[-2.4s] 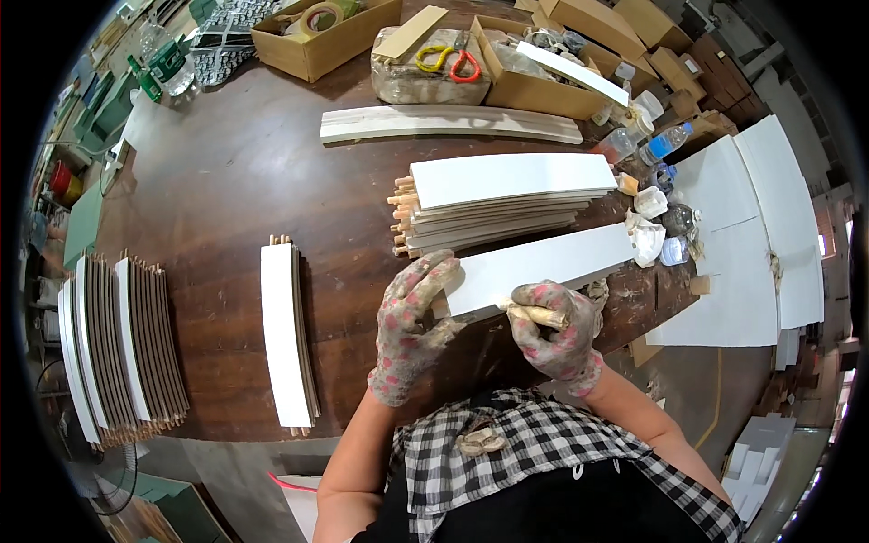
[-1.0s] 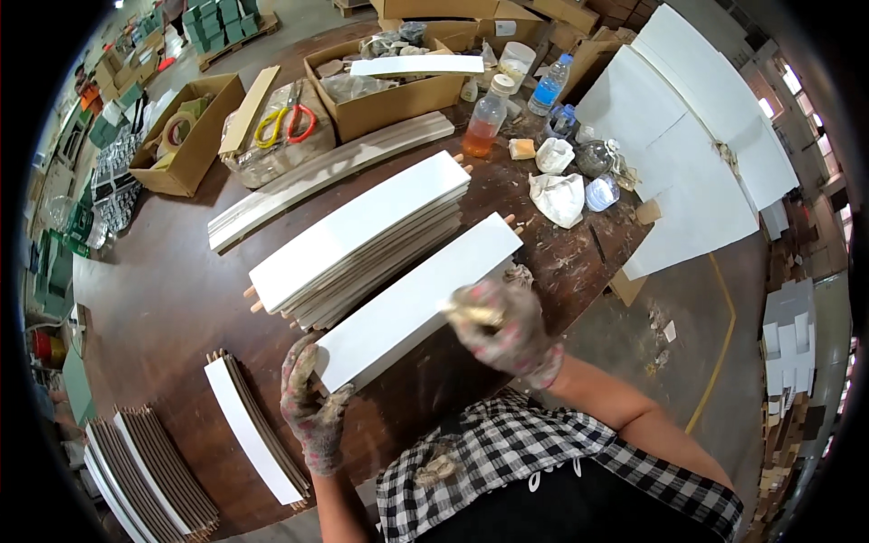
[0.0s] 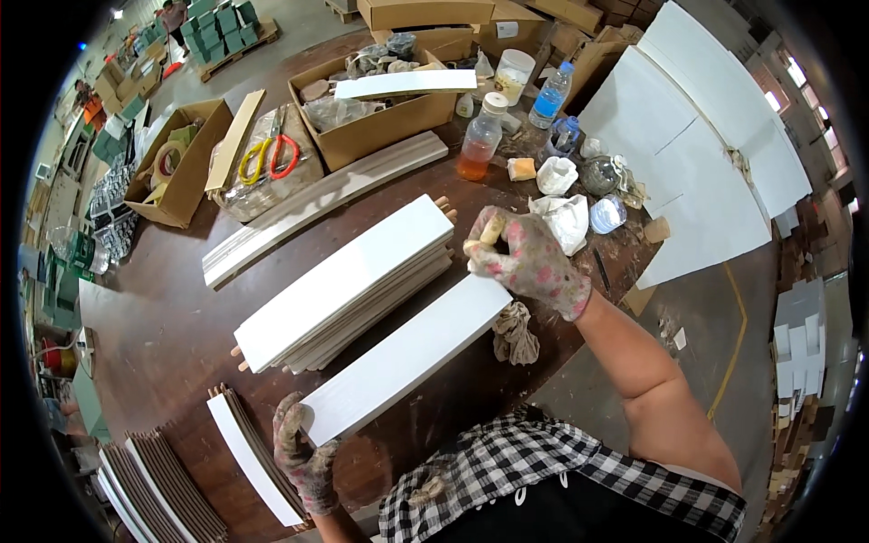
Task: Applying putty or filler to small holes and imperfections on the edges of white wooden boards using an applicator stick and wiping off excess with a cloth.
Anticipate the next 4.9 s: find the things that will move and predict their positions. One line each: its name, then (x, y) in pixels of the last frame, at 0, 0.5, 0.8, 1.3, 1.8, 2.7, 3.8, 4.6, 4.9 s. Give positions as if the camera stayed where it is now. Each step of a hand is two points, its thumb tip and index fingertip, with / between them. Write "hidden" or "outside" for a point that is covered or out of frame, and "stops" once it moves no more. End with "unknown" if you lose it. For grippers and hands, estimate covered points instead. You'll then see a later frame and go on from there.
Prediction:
wooden applicator stick: (487, 236) (483, 243) (491, 239) (553, 219) (325, 351) (298, 367) (295, 349) (413, 276) (357, 309)
left hand: (338, 443)/(297, 404) (343, 451)/(298, 408) (343, 438)/(274, 396) (351, 431)/(268, 390) (356, 427)/(315, 414) (363, 425)/(324, 415) (358, 423)/(323, 415) (345, 431)/(309, 418) (347, 426)/(312, 412)
right hand: (465, 253)/(482, 249) (468, 257)/(482, 257) (474, 247)/(489, 250) (542, 220)/(537, 217) (321, 379)/(321, 364) (294, 387)/(297, 375) (291, 372)/(304, 361) (400, 291)/(409, 288) (346, 332)/(366, 330)

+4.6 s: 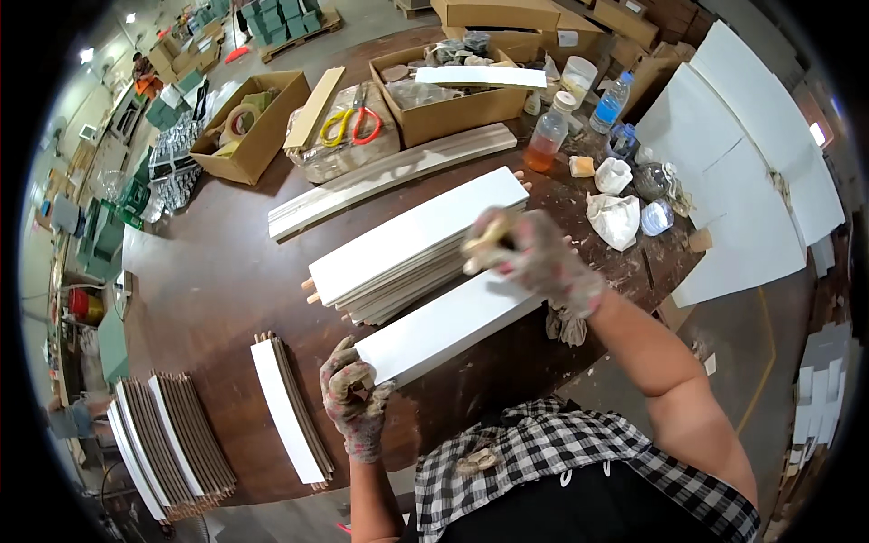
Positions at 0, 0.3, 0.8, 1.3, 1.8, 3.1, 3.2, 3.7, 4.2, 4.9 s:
wooden applicator stick: (490, 236) (432, 263) (612, 222) hidden hidden hidden hidden hidden (543, 112) (514, 352)
crumpled stained cloth: (565, 324) (565, 324) (565, 324) (609, 297) (438, 321) (573, 239) (615, 226) (633, 272) (579, 108) (482, 408)
white wooden board with dowels: (454, 323) (454, 323) (454, 323) (454, 323) (454, 323) (473, 300) (475, 294) (398, 276) (464, 333) (237, 396)
left hand: (398, 383)/(363, 367) (400, 380)/(366, 363) (386, 374)/(359, 363) (406, 375)/(374, 359) (409, 357)/(331, 310) (483, 330)/(446, 266) (476, 325)/(452, 265) (422, 348)/(389, 278) (428, 383)/(454, 325) (230, 400)/(229, 375)
right hand: (477, 249)/(485, 247) (419, 283)/(438, 284) (604, 221)/(603, 206) (593, 286)/(603, 268) (450, 312)/(438, 290) (548, 243)/(550, 212) (585, 222)/(588, 194) (582, 255)/(606, 217) (485, 133)/(501, 85) (491, 383)/(495, 364)

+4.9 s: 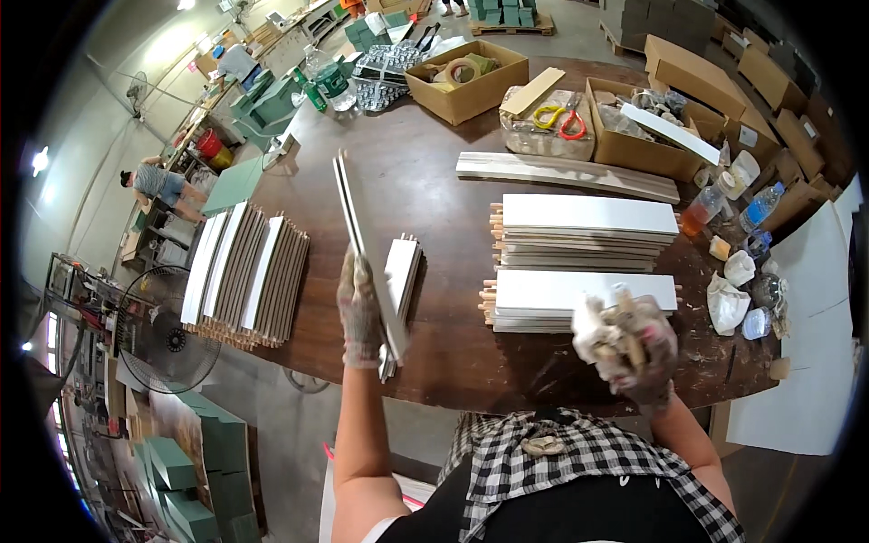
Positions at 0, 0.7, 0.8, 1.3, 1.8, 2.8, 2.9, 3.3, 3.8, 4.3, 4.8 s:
wooden applicator stick: (630, 326) (645, 308) (647, 306) (551, 254) hidden hidden hidden (729, 309) (707, 317) (677, 263) (679, 266)
crumpled stained cloth: (604, 334) (620, 320) (622, 319) (540, 275) (571, 271) (521, 294) (522, 294) (721, 298) (688, 340) stops
white wooden board with dowels: (371, 258) (388, 297) stops
left hand: (364, 256)/(371, 241) (404, 324)/(369, 291) (408, 321)/(371, 285) (524, 322)/(483, 257) (529, 326)/(492, 258) (532, 330)/(498, 260) (528, 331)/(493, 260) (514, 324)/(481, 259) (584, 323)/(585, 280) (598, 327)/(607, 302) (602, 328)/(611, 305)
right hand: (597, 348)/(615, 324) (621, 325)/(635, 299) (624, 324)/(638, 298) (534, 293)/(543, 263) (563, 288)/(564, 275) (520, 311)/(515, 299) (529, 306)/(524, 293) (711, 304)/(725, 285) (702, 314)/(710, 296) (664, 260)/(672, 272) (667, 270)/(672, 270)

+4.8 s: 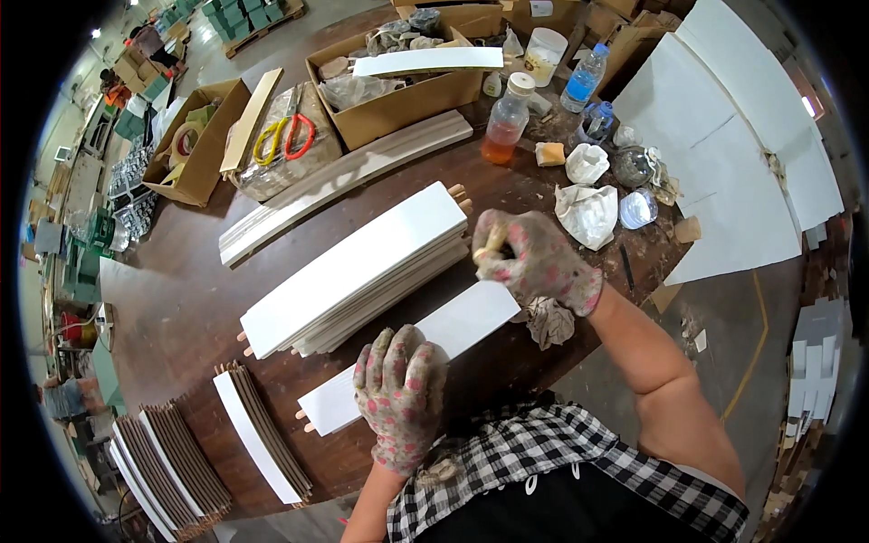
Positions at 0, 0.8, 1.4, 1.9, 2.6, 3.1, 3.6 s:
wooden applicator stick: (493, 244) (502, 243) (544, 287) hidden hidden (565, 263) (575, 290)
crumpled stained cloth: (549, 322) (549, 322) (549, 322) (547, 285) (491, 281) (560, 266) (541, 312)
left hand: (436, 368)/(428, 348) (438, 368)/(430, 348) (430, 370)/(423, 347) (436, 363)/(427, 342) (453, 352)/(443, 339) (505, 334)/(480, 285) (384, 411)/(296, 373)
right hand: (478, 261)/(486, 254) (492, 253)/(500, 246) (533, 288)/(538, 289) (539, 285)/(539, 270) (514, 288)/(502, 275) (558, 263)/(559, 242) (563, 302)/(562, 275)

